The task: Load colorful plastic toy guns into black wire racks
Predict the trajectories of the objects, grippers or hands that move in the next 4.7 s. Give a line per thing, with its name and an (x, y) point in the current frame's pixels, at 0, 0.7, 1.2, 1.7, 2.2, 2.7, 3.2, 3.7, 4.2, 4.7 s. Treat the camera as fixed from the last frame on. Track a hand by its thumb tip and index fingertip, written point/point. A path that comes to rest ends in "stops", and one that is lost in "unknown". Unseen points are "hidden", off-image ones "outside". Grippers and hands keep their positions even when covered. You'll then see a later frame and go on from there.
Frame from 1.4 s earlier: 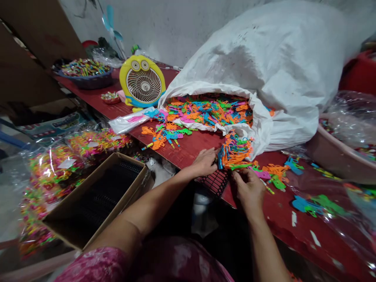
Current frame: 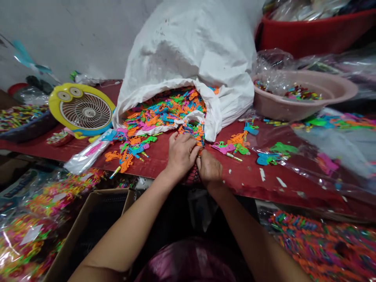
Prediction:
black wire rack: (192, 164) (194, 166) (192, 165) (191, 166) (190, 161) (191, 164) (212, 171) (213, 168) (215, 173) (215, 170)
pink and green toy guns: (228, 149) (228, 149) (228, 149) (228, 149) (228, 149) (231, 154) (239, 158) (237, 155) (240, 161) (238, 161)
left hand: (201, 146)/(199, 149) (206, 147)/(202, 143) (203, 143)/(200, 146) (198, 143)/(196, 139) (186, 157)/(184, 151) (186, 156)/(176, 146) (206, 181)/(203, 175) (203, 161)/(198, 138) (219, 167)/(204, 159) (215, 168)/(204, 161)
right hand: (199, 158)/(200, 158) (215, 162)/(214, 162) (199, 158)/(201, 158) (202, 161)/(203, 161) (231, 156)/(229, 156) (238, 162)/(236, 160) (233, 171)/(238, 168) (233, 172)/(236, 175) (228, 172)/(234, 176) (228, 172)/(233, 181)

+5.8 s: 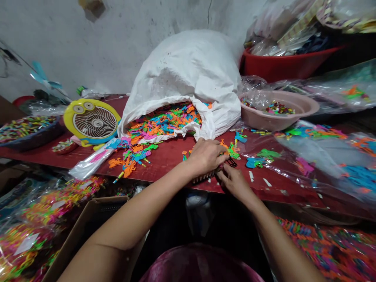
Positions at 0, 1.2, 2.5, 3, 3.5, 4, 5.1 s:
black wire rack: (209, 171) (205, 169) (202, 167) (202, 164) (200, 162) (197, 161) (199, 167)
orange toy gun: (224, 145) (224, 145) (219, 146) (220, 150) (234, 148) (214, 151) (218, 160)
left hand: (231, 157)/(225, 155) (218, 152)/(219, 145) (198, 171)/(178, 154) (187, 170)/(178, 154) (188, 165)/(177, 148) (181, 157)/(182, 146) (194, 174)/(186, 158)
right hand: (218, 171)/(217, 173) (217, 169)/(215, 165) (223, 150)/(224, 151) (229, 155)/(228, 156) (225, 157)/(229, 154) (209, 160)/(210, 157) (212, 165)/(210, 165)

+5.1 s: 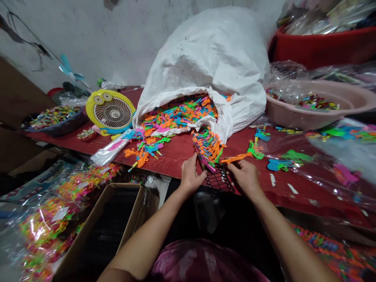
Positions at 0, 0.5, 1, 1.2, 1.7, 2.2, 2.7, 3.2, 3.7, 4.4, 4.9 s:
black wire rack: (213, 164) (214, 164) (214, 165) (213, 166) (213, 165) (213, 163) (213, 165) (213, 165) (214, 164) (211, 162) (221, 165)
orange toy gun: (235, 159) (227, 161) (223, 160) (221, 160) (219, 159) hidden hidden hidden hidden hidden hidden
clear plastic bag: (326, 170) (326, 170) (326, 170) (326, 170) (326, 170) (326, 170) (326, 170) (326, 170) (326, 170) (351, 170) (345, 168)
left hand: (207, 171)/(199, 153) (206, 167)/(207, 153) (207, 167)/(209, 155) (207, 167)/(209, 155) (203, 161)/(201, 148) (222, 154)/(217, 157) (221, 154)/(216, 158) (221, 153)/(214, 157) (223, 154)/(218, 151) (205, 166)/(202, 159) (212, 168)/(211, 161)
right hand: (228, 163)/(225, 163) (223, 164)/(224, 168) (221, 166)/(221, 167) (220, 165)/(223, 167) (220, 167)/(222, 168) (226, 169)/(223, 168) (218, 165)/(219, 166) (217, 165)/(218, 164) (223, 172)/(222, 172) (320, 174)/(308, 159) (307, 171)/(301, 172)

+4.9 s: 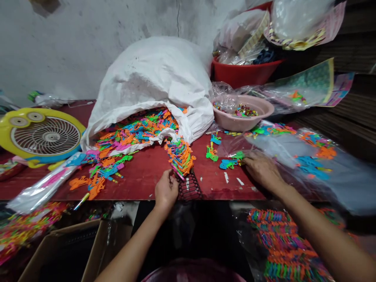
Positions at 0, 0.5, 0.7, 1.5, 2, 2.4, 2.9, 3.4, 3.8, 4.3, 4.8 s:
black wire rack: (184, 174) (194, 175) (195, 175) (188, 177) (184, 179) (182, 179) (176, 177) (173, 183) (170, 184) (173, 181) (173, 181)
green toy gun: (211, 154) (211, 154) (211, 154) (211, 154) (211, 154) (211, 154) (193, 158) stops
blue and green toy guns: (216, 139) (216, 139) (216, 139) (215, 139) (214, 155) (215, 162) (213, 156) (203, 167) (196, 167) (200, 167) (197, 169)
clear plastic bag: (261, 158) (270, 155) (277, 156) (260, 162) stops
left hand: (175, 180)/(174, 172) (183, 181)/(180, 171) (177, 176)/(172, 162) unknown
right hand: (245, 164)/(242, 166) (259, 149)/(259, 143) (246, 151)/(244, 146) (214, 149)/(212, 151) (221, 147)/(221, 144) (225, 165)/(224, 164) (223, 161)/(224, 162) (202, 176)/(204, 178) (194, 180)/(194, 180) (190, 180)/(194, 188) (188, 183)/(192, 189)

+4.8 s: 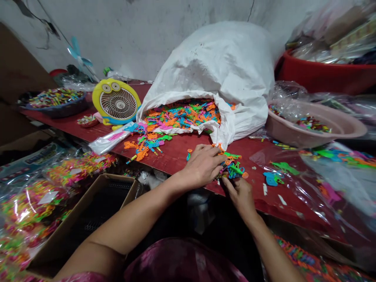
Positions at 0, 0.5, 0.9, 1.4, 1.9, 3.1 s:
black wire rack: (215, 171) (211, 165) (210, 168) (207, 166) (203, 163) (189, 162)
left hand: (224, 167)/(228, 161) (243, 175)/(242, 164) (235, 163)/(229, 162) (234, 165)/(232, 166) (232, 170)/(229, 170) (234, 161)/(233, 154)
right hand: (224, 178)/(225, 186) (223, 176)/(220, 176) (220, 175)/(222, 179) (220, 175)/(218, 175) unknown

